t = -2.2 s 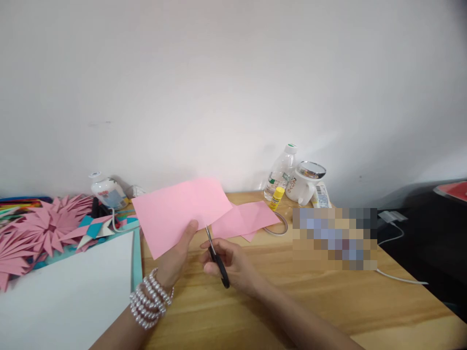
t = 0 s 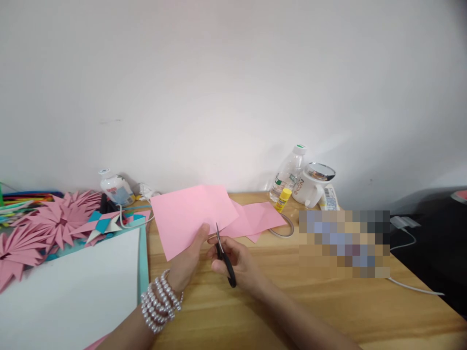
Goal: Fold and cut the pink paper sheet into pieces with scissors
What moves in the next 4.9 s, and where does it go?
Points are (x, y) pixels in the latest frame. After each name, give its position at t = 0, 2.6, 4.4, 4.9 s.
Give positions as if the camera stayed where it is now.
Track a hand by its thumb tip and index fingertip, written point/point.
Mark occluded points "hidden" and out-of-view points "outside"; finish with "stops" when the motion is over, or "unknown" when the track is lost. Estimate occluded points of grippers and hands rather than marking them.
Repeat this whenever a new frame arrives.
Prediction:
pink paper sheet: (193, 216) (206, 218) (188, 212) (194, 217)
black-handled scissors: (223, 256) (250, 230) (219, 261) (223, 258)
left hand: (206, 225)/(205, 224) (213, 230)/(214, 234) (199, 218)/(205, 218) (204, 226)/(214, 235)
right hand: (209, 271)/(212, 248) (234, 231)/(243, 224) (205, 287)/(209, 259) (208, 279)/(212, 254)

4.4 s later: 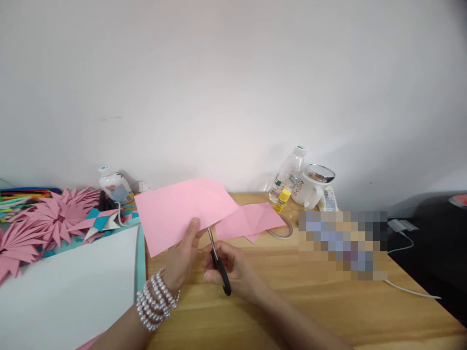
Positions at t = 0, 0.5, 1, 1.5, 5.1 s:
pink paper sheet: (187, 211) (193, 216) (195, 215) stops
left hand: (198, 217)/(203, 218) (203, 225)/(212, 234) (204, 228)/(207, 228) (204, 227)/(208, 226) (204, 230)/(210, 225)
right hand: (202, 287)/(207, 258) (206, 278)/(210, 253) stops

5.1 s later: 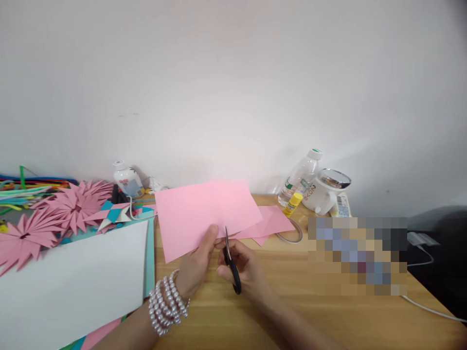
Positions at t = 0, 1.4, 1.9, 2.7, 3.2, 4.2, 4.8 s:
pink paper sheet: (208, 214) hidden (211, 219) (211, 218) (212, 218) (194, 204) (222, 263)
black-handled scissors: (230, 260) (230, 257) (232, 257) (233, 255) (233, 255) (227, 259) (264, 227)
right hand: (214, 277)/(220, 256) (214, 272)/(220, 259) (215, 268)/(230, 246) (214, 267)/(228, 245) (214, 265)/(228, 244) (212, 270)/(217, 249) (252, 223)/(251, 225)

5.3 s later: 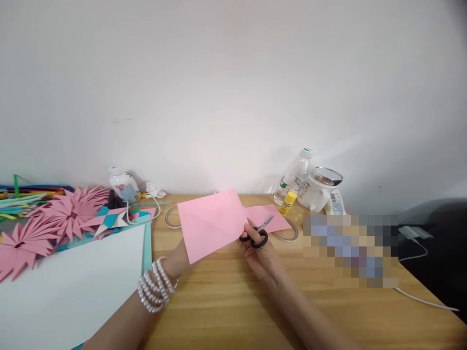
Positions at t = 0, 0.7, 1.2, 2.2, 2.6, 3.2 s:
pink paper sheet: (213, 224) (198, 205) (195, 207) (204, 216) stops
black-handled scissors: (259, 231) (228, 262) (223, 262) (228, 260) stops
left hand: (218, 239)/(219, 223) (205, 212)/(203, 202) (206, 215)/(201, 201) (207, 227)/(209, 223) unknown
right hand: (246, 225)/(249, 223) (207, 284)/(217, 258) (209, 280)/(213, 258) (212, 276)/(218, 256) (212, 277)/(219, 259) (212, 277)/(221, 261)

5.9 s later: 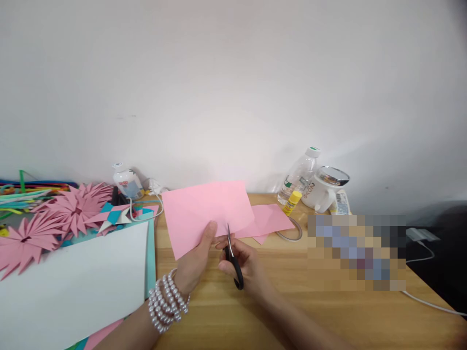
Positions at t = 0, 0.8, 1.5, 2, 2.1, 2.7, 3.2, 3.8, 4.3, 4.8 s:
pink paper sheet: (208, 214) (210, 216) (212, 219) (212, 218) (212, 217) (212, 217) (216, 219) stops
right hand: (216, 272)/(221, 253) (216, 268)/(221, 255) (217, 267)/(229, 249) (218, 266)/(229, 251) (218, 266)/(228, 251) (218, 264)/(231, 253) (218, 264)/(228, 244) (220, 263)/(229, 249) (219, 263)/(229, 252) (218, 260)/(230, 255)

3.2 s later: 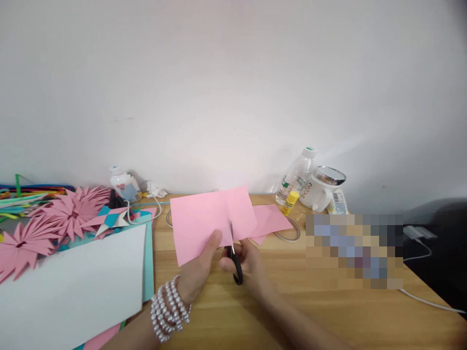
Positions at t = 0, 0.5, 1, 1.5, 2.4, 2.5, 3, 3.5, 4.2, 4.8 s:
pink paper sheet: (213, 221) (217, 221) (216, 220) (215, 220) (215, 219) (215, 219) hidden hidden (214, 214) (212, 211)
right hand: (216, 266)/(226, 246) (217, 265)/(227, 251) (217, 265)/(227, 254) (216, 262)/(228, 257) (216, 261)/(228, 257) (217, 261)/(229, 258) (214, 265)/(218, 255) (222, 258)/(225, 231) (216, 269)/(219, 239) (214, 272)/(227, 247)

